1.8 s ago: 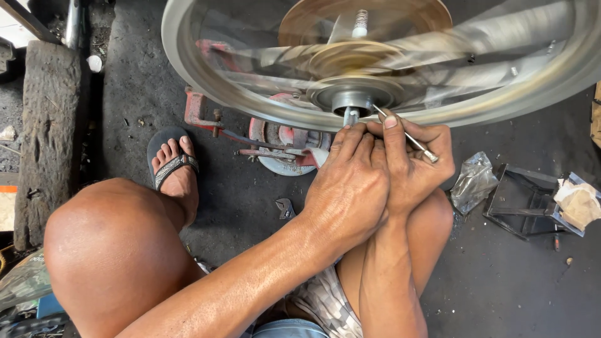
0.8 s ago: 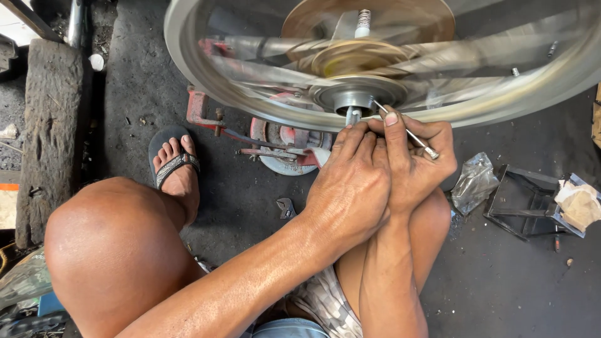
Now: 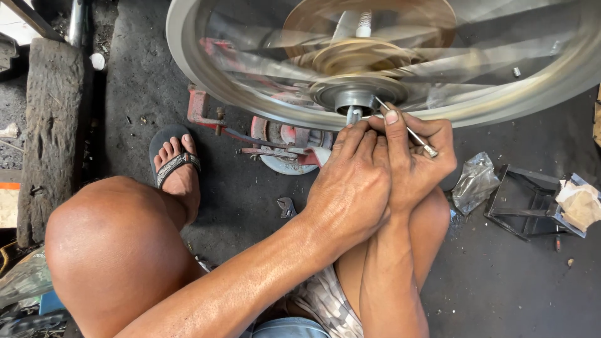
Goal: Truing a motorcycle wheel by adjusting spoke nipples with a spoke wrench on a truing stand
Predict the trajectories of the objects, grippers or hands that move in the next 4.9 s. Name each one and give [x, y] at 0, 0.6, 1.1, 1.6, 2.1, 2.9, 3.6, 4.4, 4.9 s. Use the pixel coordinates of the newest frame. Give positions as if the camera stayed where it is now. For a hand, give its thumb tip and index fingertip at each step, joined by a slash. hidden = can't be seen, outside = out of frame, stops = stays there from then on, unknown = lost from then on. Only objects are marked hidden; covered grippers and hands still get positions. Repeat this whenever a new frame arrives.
left hand: [391, 176]/[385, 142] [389, 177]/[385, 145] [392, 176]/[384, 145] [378, 196]/[383, 137] stops

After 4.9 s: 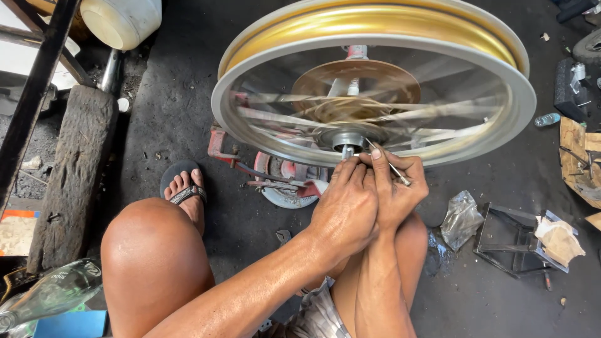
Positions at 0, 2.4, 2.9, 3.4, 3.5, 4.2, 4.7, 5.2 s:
gold-rimmed spoked motorcycle wheel: [360, 94] [360, 94] [360, 94] [360, 94] [360, 94] [363, 102] [373, 102] [373, 102]
thin metal spoke with nipple: [388, 162] [364, 175] [378, 178] [373, 176] [372, 176] [401, 169] [410, 173] [390, 175]
left hand: [369, 218]/[371, 172] [186, 111]/[182, 118] unknown
right hand: [375, 149]/[380, 158] [352, 179]/[349, 168] [370, 177]/[371, 159] [364, 178]/[364, 168] [363, 177]/[364, 172] [394, 163]/[404, 153] [405, 178]/[413, 171] [390, 185]/[392, 182]

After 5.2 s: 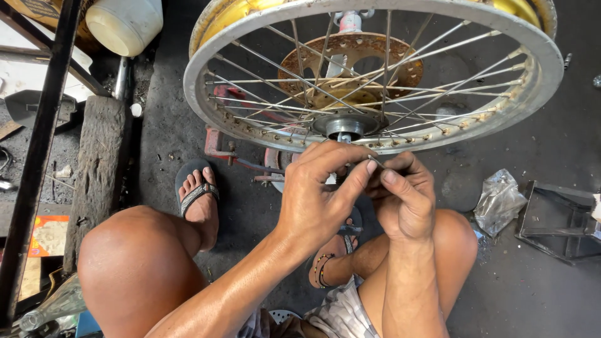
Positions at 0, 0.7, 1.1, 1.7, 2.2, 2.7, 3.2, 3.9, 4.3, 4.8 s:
gold-rimmed spoked motorcycle wheel: [355, 80] [355, 80] [355, 80] [355, 80] [345, 87] [346, 87] [354, 90] [351, 81] stops
thin metal spoke with nipple: [380, 164] [383, 156] [342, 166] hidden hidden hidden hidden hidden [432, 257] [453, 200]
left hand: [370, 164]/[372, 160] [381, 165]/[386, 151] [330, 144]/[336, 140] [364, 192]/[372, 178] [356, 202]/[364, 192] [357, 202]/[361, 190] [366, 198]/[370, 190] [367, 197]/[369, 186] [447, 257]/[443, 257] [429, 180]/[438, 187]
right hand: [386, 175]/[389, 171] [382, 172]/[386, 171] [448, 164]/[451, 159] outside [513, 31]/[525, 27] [455, 18]/[488, 27] [286, 8]/[289, 14] [409, 215]/[407, 217] [426, 264]/[447, 244] [447, 190]/[448, 179]

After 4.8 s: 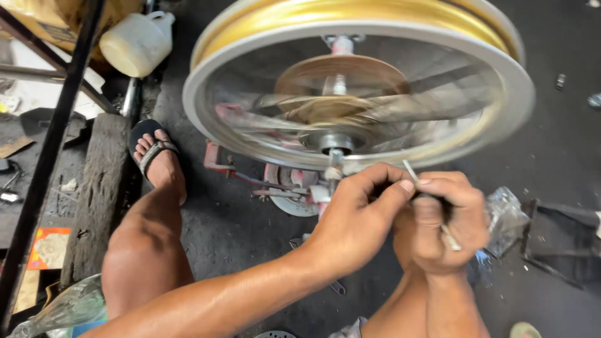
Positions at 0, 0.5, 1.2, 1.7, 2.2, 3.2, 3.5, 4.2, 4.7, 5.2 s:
thin metal spoke with nipple: [432, 205] [402, 159] [415, 171] [404, 165] [392, 158] [384, 161] stops
left hand: [408, 185]/[417, 192] [366, 215]/[351, 210] [366, 217]/[347, 214] [363, 218]/[349, 214] [362, 220]/[355, 212] [363, 216]/[358, 207] [363, 214]/[359, 204] stops
right hand: [427, 196]/[428, 185] [383, 153]/[392, 148] [398, 158]/[403, 161] unknown

